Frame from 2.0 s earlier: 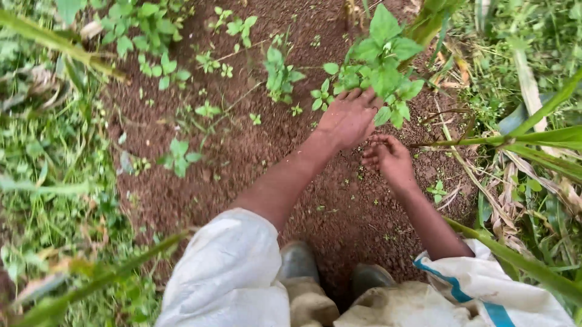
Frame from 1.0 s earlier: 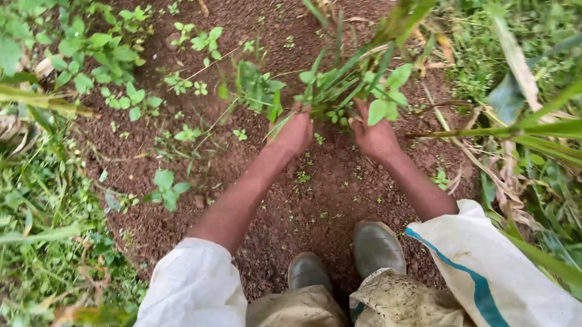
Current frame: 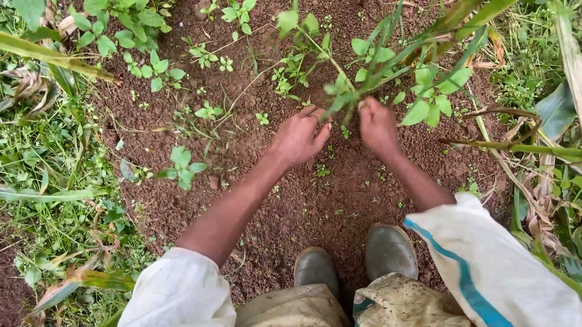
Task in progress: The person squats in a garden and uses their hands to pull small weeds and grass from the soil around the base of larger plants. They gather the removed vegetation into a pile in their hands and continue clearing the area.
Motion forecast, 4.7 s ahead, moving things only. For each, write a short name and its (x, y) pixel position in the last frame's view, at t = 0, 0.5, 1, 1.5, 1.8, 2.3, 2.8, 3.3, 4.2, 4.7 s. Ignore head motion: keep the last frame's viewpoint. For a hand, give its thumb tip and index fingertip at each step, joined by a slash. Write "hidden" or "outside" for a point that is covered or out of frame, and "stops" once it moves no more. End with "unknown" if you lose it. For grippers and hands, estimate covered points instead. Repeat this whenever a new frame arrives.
bunch of green weeds: (329, 65) (298, 64) (299, 55) (298, 55) (297, 56) (298, 61) (287, 55) (300, 79) (205, 77) (252, 78)
left hand: (330, 131)/(330, 125) (316, 110)/(322, 112) (292, 101)/(301, 113) (290, 103)/(298, 117) (289, 106)/(297, 121) (285, 113)/(293, 125) (313, 111)/(301, 111) (318, 113)/(311, 101) (215, 104)/(222, 101) (250, 112)/(254, 105)
right hand: (363, 111)/(355, 120) (327, 139)/(320, 131) (371, 89)/(394, 83) (394, 82)/(386, 74) (382, 84)/(386, 75) (371, 92)/(368, 98) (342, 120)/(334, 124) (316, 134)/(305, 124) (363, 95)/(357, 102) (347, 144)/(346, 128)

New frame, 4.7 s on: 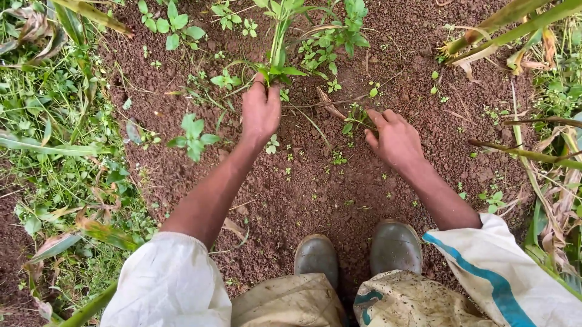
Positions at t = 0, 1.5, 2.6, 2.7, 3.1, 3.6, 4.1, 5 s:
bunch of green weeds: (278, 50) (340, 68) (313, 64) (319, 65) (358, 90) (373, 97) (297, 52) (307, 55)
left hand: (272, 89)/(276, 81) (354, 114)/(340, 101) (304, 108)/(294, 94) (307, 112)/(299, 96) (308, 123)/(326, 110) (317, 119)/(326, 117) (306, 89)/(302, 83) (316, 99)/(314, 91)
right hand: (369, 135)/(370, 118) (353, 131)/(348, 112) (371, 94)/(374, 83) (374, 92)/(374, 87) (383, 90)/(377, 97) (380, 112)/(383, 107) (380, 103)/(374, 97) (378, 114)/(390, 102)

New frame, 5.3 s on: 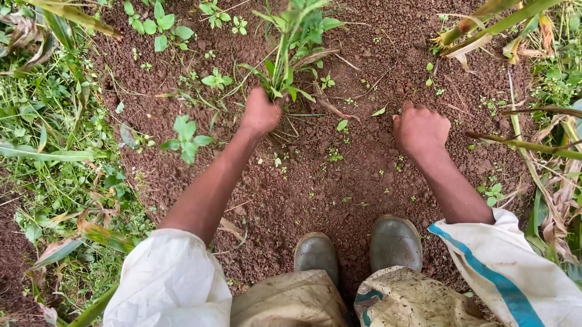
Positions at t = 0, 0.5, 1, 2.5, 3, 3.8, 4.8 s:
bunch of green weeds: (286, 56) (299, 55) (322, 52) (27, 93) (29, 125) (61, 109) (76, 109)
tall leafy weed: (331, 31) (331, 31) (331, 31) (331, 31) (331, 31) (331, 31) (320, 19)
left hand: (278, 102)/(276, 103) (290, 101)/(287, 106) (329, 103)/(327, 84) outside (49, 127)/(49, 124) (79, 115)/(76, 114) (104, 131)/(92, 121)
right hand: (399, 124)/(411, 118) (393, 113)/(389, 117) (339, 92)/(348, 97) (332, 86)/(332, 84) (318, 87)/(318, 80) (325, 89)/(314, 81) (317, 65)/(313, 50)

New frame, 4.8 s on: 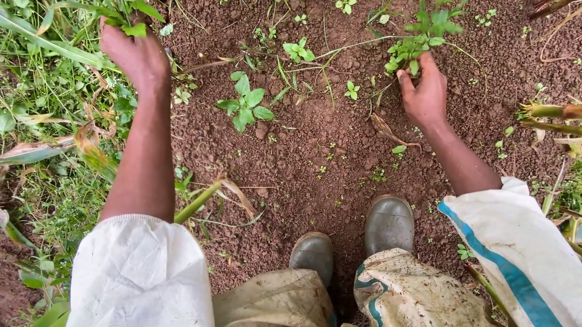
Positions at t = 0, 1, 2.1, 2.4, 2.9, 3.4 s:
bunch of green weeds: (123, 13) (135, 14) (265, 70) (277, 64) (272, 64) (187, 24)
tall leafy weed: (429, 31) (385, 34) (320, 74) (335, 58) (369, 40) (352, 42)
left hand: (144, 51)/(137, 34) (147, 43)/(145, 27) (227, 118)/(223, 108) (241, 125)/(231, 88) (240, 104)/(236, 101) (180, 53)/(192, 47)
right hand: (404, 77)/(408, 61) (405, 85)/(396, 82) (350, 96)/(347, 89) (361, 98)/(356, 90) (369, 92)/(366, 92) (352, 97)/(354, 96)

